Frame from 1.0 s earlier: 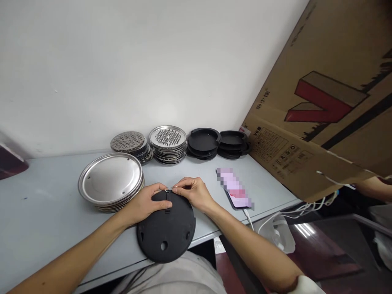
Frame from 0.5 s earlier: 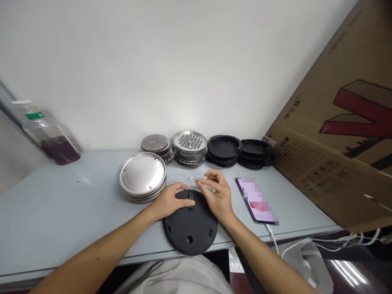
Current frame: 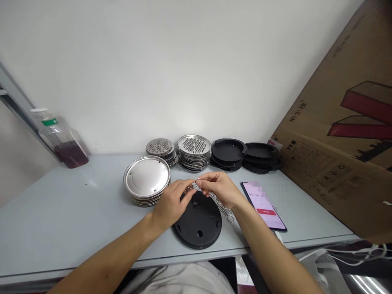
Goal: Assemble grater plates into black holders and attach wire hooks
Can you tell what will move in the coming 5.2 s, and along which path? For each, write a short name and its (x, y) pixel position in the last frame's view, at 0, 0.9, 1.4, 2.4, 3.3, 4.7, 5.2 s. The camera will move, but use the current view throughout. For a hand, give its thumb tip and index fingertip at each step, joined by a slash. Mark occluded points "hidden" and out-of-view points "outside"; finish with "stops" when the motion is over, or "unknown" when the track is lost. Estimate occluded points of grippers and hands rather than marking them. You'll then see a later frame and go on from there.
small wire hook: (195, 185) (195, 187) (194, 188) (193, 187) (192, 186) (236, 177) hidden
left hand: (194, 192)/(197, 183) (197, 191)/(196, 186) (196, 191)/(192, 186) (191, 185)/(193, 185) (193, 187)/(193, 183) (202, 195)/(202, 197) (223, 229)/(222, 194)
right hand: (196, 183)/(196, 184) (198, 189)/(195, 187) (200, 188)/(194, 187) (198, 189)/(190, 184) (195, 186)/(187, 192) (235, 176)/(233, 182) (228, 189)/(223, 189)

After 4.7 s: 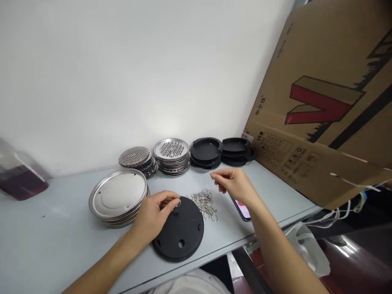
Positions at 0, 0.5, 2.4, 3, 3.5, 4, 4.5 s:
black round holder: (178, 229) (178, 233) (204, 151) stops
silver round metal plate: (118, 194) (118, 194) (118, 194) (118, 194) (89, 203) (79, 207) (79, 207)
stack of round metal plates: (119, 203) (119, 203) (119, 203) (119, 203) (93, 213) (83, 217) (83, 217)
left hand: (179, 201)/(181, 203) (204, 232)/(201, 196) unknown
right hand: (210, 176)/(210, 181) (207, 189)/(204, 189) (225, 156)/(224, 154) (141, 223)/(151, 183) (136, 212)/(139, 189) (209, 163)/(214, 160) (175, 174)/(176, 170)

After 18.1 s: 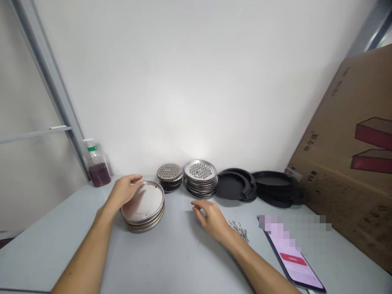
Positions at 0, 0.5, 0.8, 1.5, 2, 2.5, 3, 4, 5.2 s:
silver round metal plate: (143, 202) (143, 201) (143, 200) (194, 256) (194, 245) (194, 245) (195, 245) (191, 247) (195, 244)
left hand: (144, 178)/(144, 177) (140, 183)/(140, 183) (137, 182)/(136, 184) (191, 213)/(193, 217) (195, 218)/(197, 213) (186, 214)/(194, 214) (184, 224)/(192, 219) (184, 225)/(195, 225) (194, 253)/(199, 219)
right hand: (196, 209)/(190, 205) (202, 214)/(196, 209) (211, 205)/(205, 201) (214, 232)/(210, 225) (214, 218)/(208, 216) (213, 217)/(206, 221) (205, 220)/(201, 210) (207, 283)/(188, 212) (211, 225)/(205, 206)

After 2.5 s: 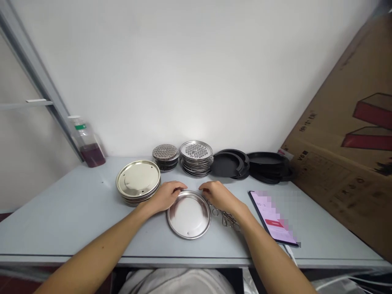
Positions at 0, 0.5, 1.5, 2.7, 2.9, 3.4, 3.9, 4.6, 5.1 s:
left hand: (181, 190)/(189, 189) (179, 198)/(187, 194) (179, 199)/(189, 199) (188, 221)/(194, 193) (187, 234)/(197, 194) (190, 222)/(196, 194) (190, 222)/(194, 194) (190, 222)/(194, 194) (190, 226)/(194, 193)
right hand: (207, 192)/(200, 195) (199, 194)/(196, 186) (199, 243)/(183, 188) (205, 198)/(200, 183) (199, 231)/(187, 183) (201, 244)/(183, 186) (202, 247)/(183, 189) stops

